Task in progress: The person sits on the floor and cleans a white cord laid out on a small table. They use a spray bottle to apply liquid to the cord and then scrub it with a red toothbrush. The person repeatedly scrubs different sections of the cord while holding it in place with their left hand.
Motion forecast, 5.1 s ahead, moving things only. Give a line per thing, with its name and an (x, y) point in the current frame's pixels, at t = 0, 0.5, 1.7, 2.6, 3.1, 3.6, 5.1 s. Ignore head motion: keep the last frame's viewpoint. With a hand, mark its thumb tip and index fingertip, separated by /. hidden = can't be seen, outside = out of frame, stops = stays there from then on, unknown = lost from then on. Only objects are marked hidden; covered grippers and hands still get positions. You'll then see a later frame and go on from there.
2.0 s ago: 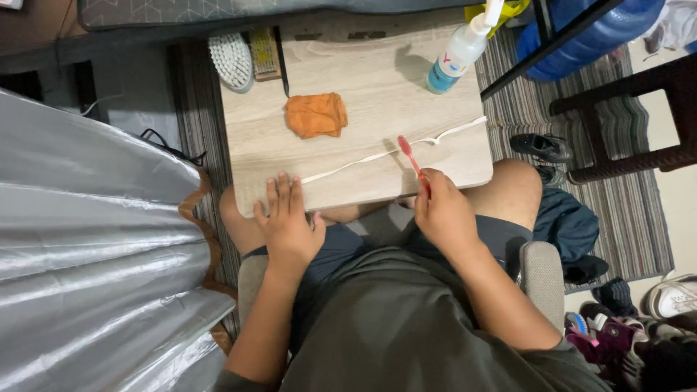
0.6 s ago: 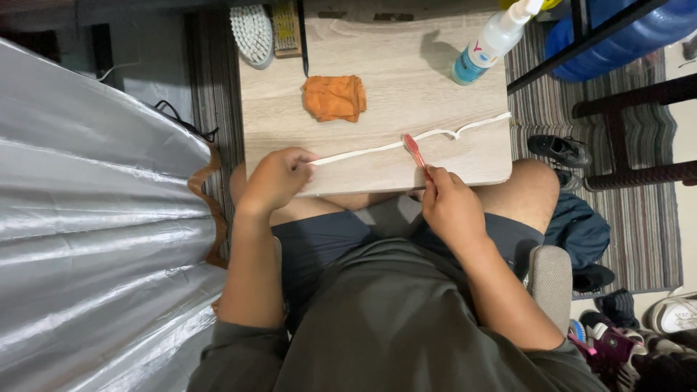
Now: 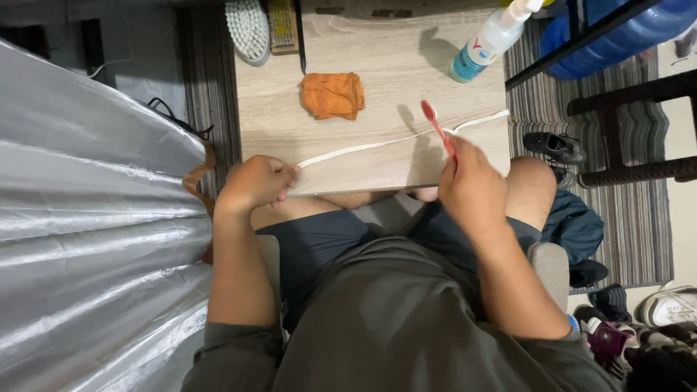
red toothbrush: (445, 140) (416, 77) (403, 77) (410, 80) stops
spray bottle with blue label: (487, 44) (487, 44) (487, 44) (487, 44) (529, 84) (395, 210) (401, 202)
left hand: (288, 176)/(292, 186) (289, 173)/(290, 190) (285, 171)/(286, 188) (294, 166)/(287, 186) (285, 168)/(291, 184) (299, 172)/(307, 185) (299, 167)/(303, 184)
right hand: (448, 159)/(451, 139) (423, 88)/(419, 81) (406, 82)/(405, 87) (494, 34)/outside (551, 77)/(627, 16) (378, 184)/(371, 176) (377, 172)/(371, 167)

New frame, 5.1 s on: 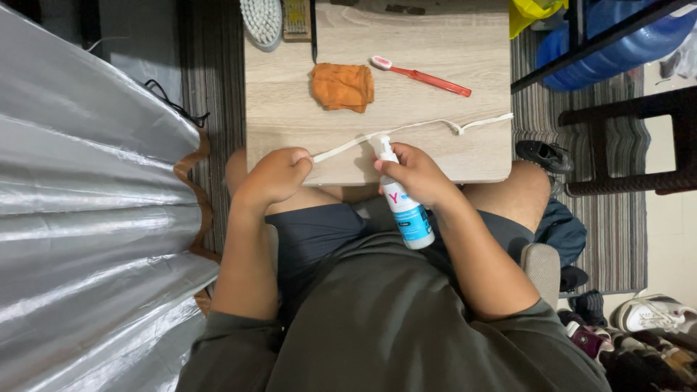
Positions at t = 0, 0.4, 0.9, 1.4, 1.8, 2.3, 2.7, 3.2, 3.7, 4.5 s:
red toothbrush: (421, 76) (421, 76) (421, 76) (421, 76) (421, 76) (421, 76) (430, 80) (331, 189) (333, 190) (389, 164)
spray bottle with blue label: (403, 199) (409, 198) (429, 193) (522, 62) (503, 32) (508, 40) stops
left hand: (304, 158)/(305, 176) (303, 159)/(306, 175) (302, 160)/(306, 176) (297, 168)/(299, 180) stops
right hand: (383, 168)/(376, 163) (388, 163)/(382, 160) (408, 158)/(402, 155) (534, 31)/outside (517, 4)/outside (463, 73)/(468, 55) (440, 102)/(439, 88) (340, 207)/(326, 188) (344, 211)/(329, 190) (397, 187)/(388, 171)

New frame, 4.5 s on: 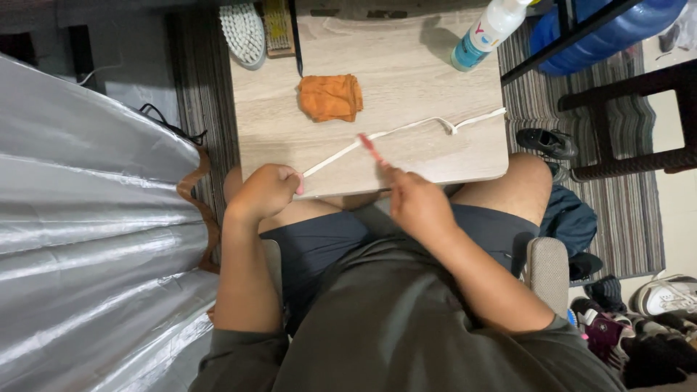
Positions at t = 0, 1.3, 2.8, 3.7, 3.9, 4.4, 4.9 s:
red toothbrush: (384, 166) (411, 158) (377, 170) (382, 170) (418, 162) (379, 175) (372, 177)
white cord: (396, 128) (401, 129) (392, 131) (383, 117) (394, 141) (393, 133) (392, 134)
left hand: (292, 178)/(299, 192) (291, 182)/(296, 195) (288, 182)/(292, 194) (280, 179)/(285, 192) (278, 180)/(285, 190) (273, 184)/(281, 193) (274, 186)/(283, 194)
right hand: (395, 187)/(385, 172) (421, 183)/(415, 163) (382, 189)/(386, 185) (389, 190)/(393, 183) (423, 180)/(428, 180) (387, 193)/(393, 192) (379, 194)/(387, 194)

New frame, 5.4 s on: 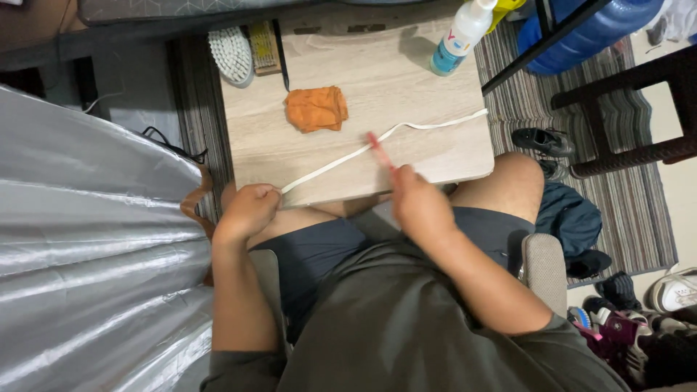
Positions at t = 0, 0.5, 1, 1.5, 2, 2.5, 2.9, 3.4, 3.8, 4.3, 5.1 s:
red toothbrush: (390, 167) (323, 198) (312, 204) (328, 195) (321, 196) (338, 203) (340, 192) (333, 190) (330, 197) (340, 190) (333, 199)
left hand: (274, 197)/(283, 204) (273, 197)/(283, 204) (276, 194)/(284, 204) (285, 194)/(293, 199) (295, 191)/(299, 197) (297, 195)/(295, 201) (300, 196)/(298, 180) (322, 201)/(305, 188) stops
right hand: (395, 188)/(400, 185) (334, 211)/(337, 209) (318, 212)/(325, 213) (334, 204)/(343, 206) (325, 205)/(334, 207) (345, 216)/(353, 217) (346, 205)/(356, 202) (344, 201)/(349, 199) (341, 206)/(345, 204) (349, 202)/(356, 199) (343, 211)/(354, 210)

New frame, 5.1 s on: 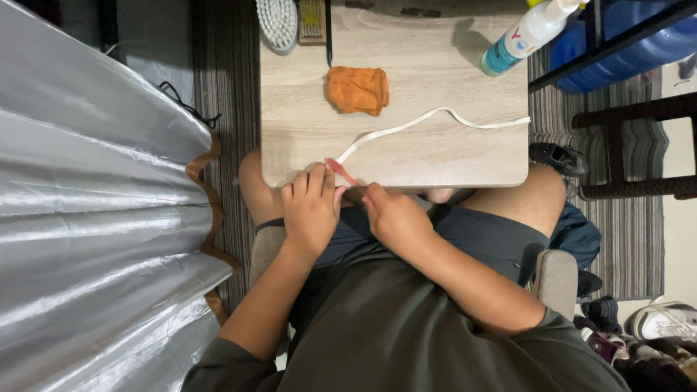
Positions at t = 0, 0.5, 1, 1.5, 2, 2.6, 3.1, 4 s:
red toothbrush: (356, 185) (359, 183) (359, 185) (355, 185) (390, 159) (371, 171) (404, 153) (369, 176)
right hand: (365, 199)/(375, 200) (364, 198)/(372, 199) (363, 196)/(370, 197) (364, 200)/(372, 199) (395, 173)/(402, 175) (379, 186)/(387, 189) (406, 176)/(417, 174) (379, 195)/(381, 198)

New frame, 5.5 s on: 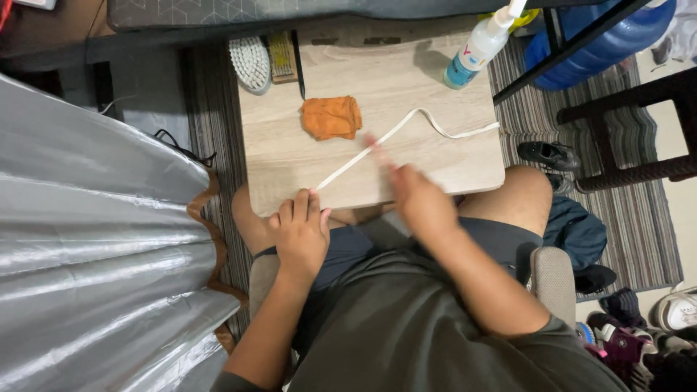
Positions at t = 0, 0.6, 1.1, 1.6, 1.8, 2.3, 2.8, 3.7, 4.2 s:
red toothbrush: (389, 166) (398, 162) (347, 207) (343, 205) (344, 207) (360, 191) (346, 202) (343, 202) (398, 162)
right hand: (396, 181)/(404, 184) (402, 179)/(409, 179) (354, 221)/(358, 211) (349, 214)/(357, 211) (347, 212)/(358, 212) (360, 197)/(366, 197) (353, 210)/(360, 211) (347, 208)/(353, 208) (400, 170)/(409, 169)

